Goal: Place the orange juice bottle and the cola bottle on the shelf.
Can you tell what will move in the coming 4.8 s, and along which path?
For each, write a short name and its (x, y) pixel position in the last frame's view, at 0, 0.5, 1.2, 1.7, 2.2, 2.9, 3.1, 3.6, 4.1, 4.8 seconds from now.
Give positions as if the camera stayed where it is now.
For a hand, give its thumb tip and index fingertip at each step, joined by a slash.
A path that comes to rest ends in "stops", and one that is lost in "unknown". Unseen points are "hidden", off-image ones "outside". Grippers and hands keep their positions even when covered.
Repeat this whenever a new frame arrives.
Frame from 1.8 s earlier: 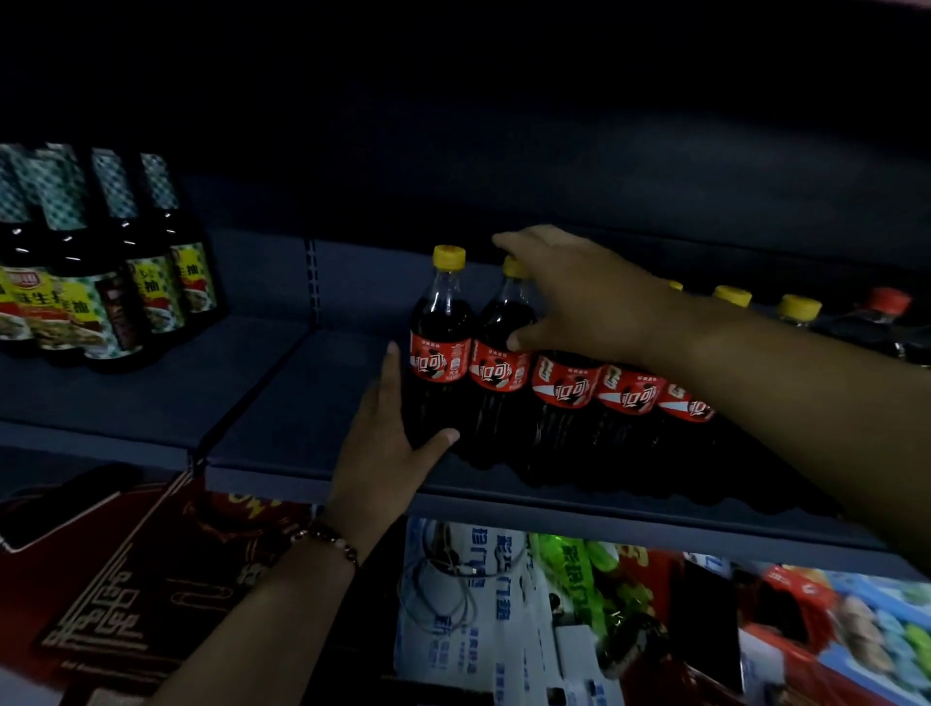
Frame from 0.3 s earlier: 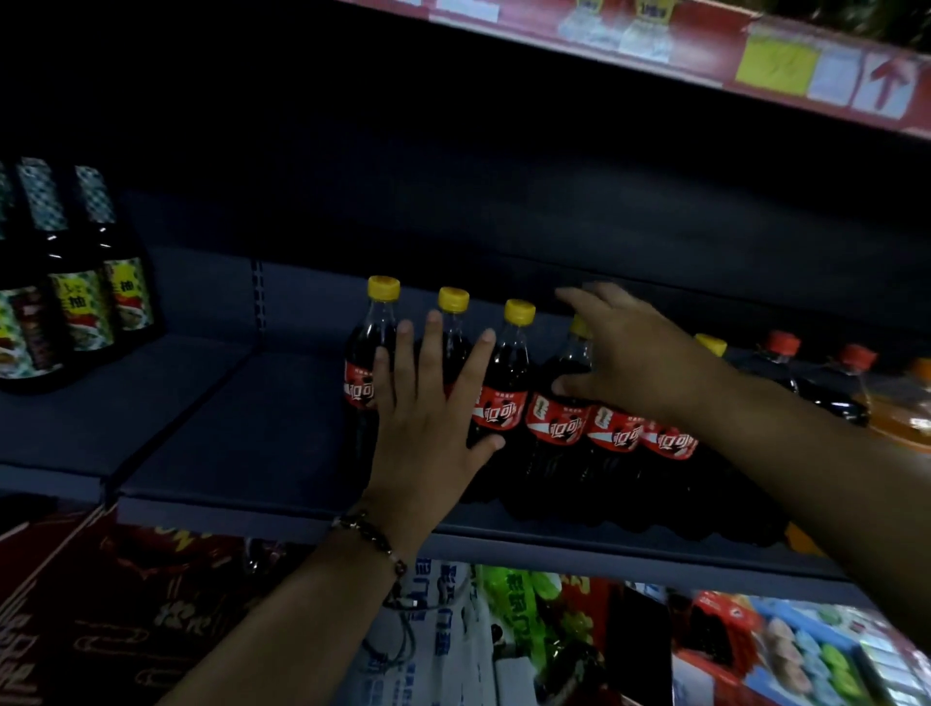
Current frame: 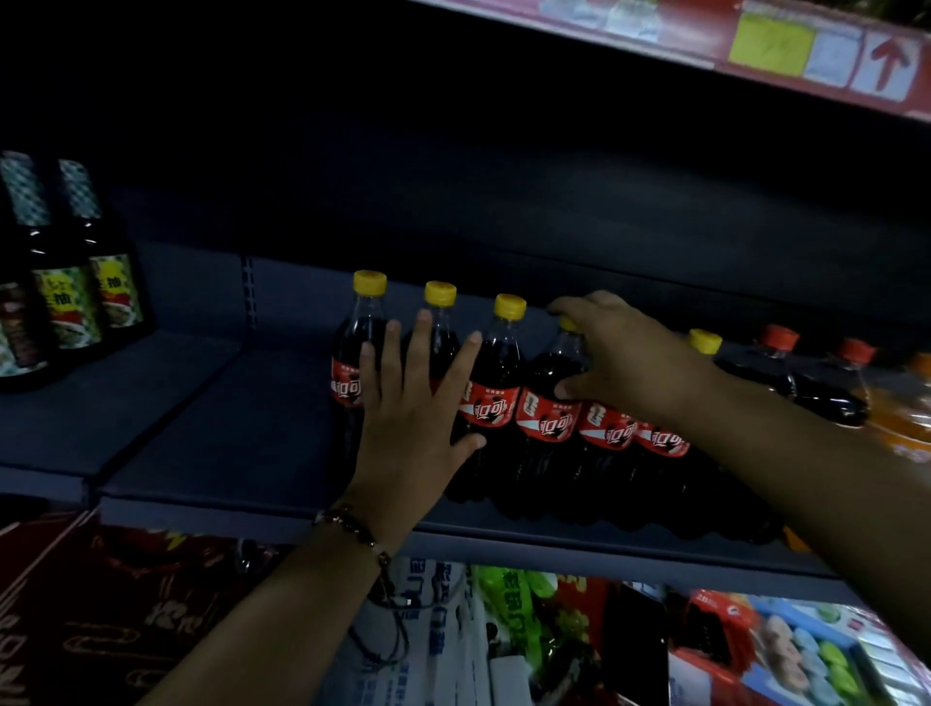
left hand: (477, 437)/(466, 330) (478, 447)/(468, 343) (503, 439)/(494, 338) (557, 433)/(562, 343) (588, 432)/(596, 344) (616, 455)/(627, 367) (660, 445)/(683, 352) (648, 453)/(687, 364) (741, 432)/(785, 338) (820, 435)/(854, 345)
right hand: (553, 394)/(545, 298) (553, 385)/(549, 290) (565, 381)/(563, 281) (616, 403)/(613, 302) (638, 385)/(652, 280) (673, 417)/(683, 310) (725, 427)/(788, 321) (737, 429)/(800, 320) (776, 526)/(832, 472) (845, 543)/(913, 513)

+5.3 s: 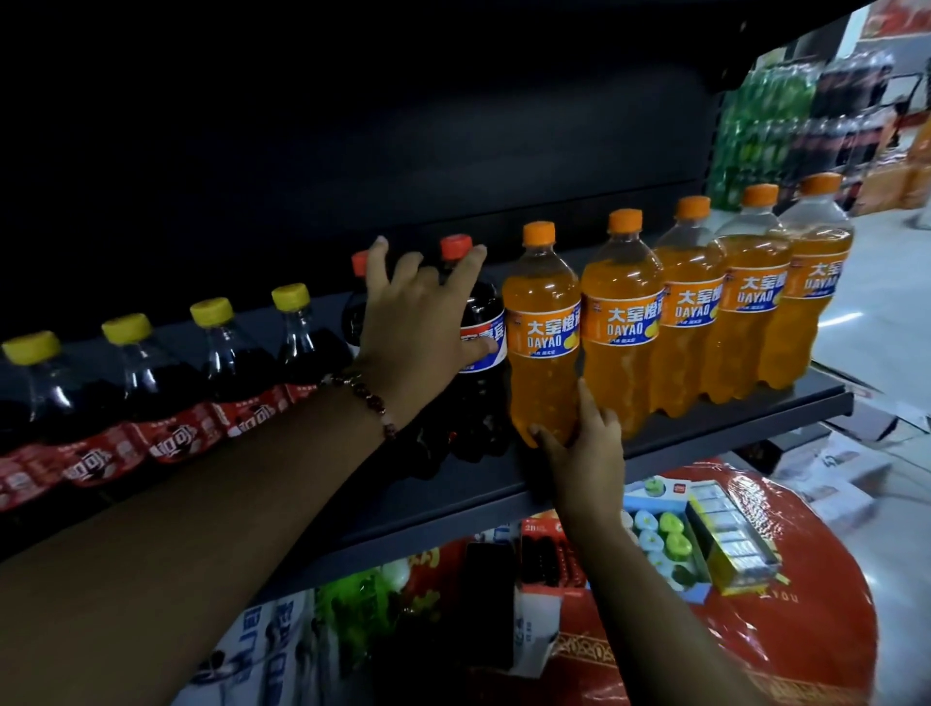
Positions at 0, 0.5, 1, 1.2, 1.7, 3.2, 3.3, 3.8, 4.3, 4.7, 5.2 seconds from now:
orange soda bottle: (748, 294) (748, 294) (748, 294) (748, 294) (748, 294) (721, 289) stops
orange soda bottle: (807, 281) (807, 281) (807, 281) (807, 281) (807, 281) (807, 281) (807, 281) (808, 276) (787, 279) (777, 275) (810, 265)
left hand: (488, 344)/(468, 244) (520, 326)/(503, 226) (555, 336)/(546, 236) (558, 336)/(548, 237) (635, 324)/(619, 200) (705, 296)/(707, 205) (704, 295)/(706, 205) (744, 296)/(741, 202) (746, 284)/(754, 196) (747, 287)/(749, 203) (734, 287)/(744, 194)
right hand: (539, 420)/(587, 375) (602, 400)/(658, 364) (601, 404)/(645, 357) (601, 404)/(638, 357) (652, 383)/(704, 358) (701, 356)/(747, 322) (699, 354)/(745, 322) (729, 344)/(756, 316) (762, 363)/(794, 327) (756, 363)/(784, 323) (764, 334)/(801, 287)

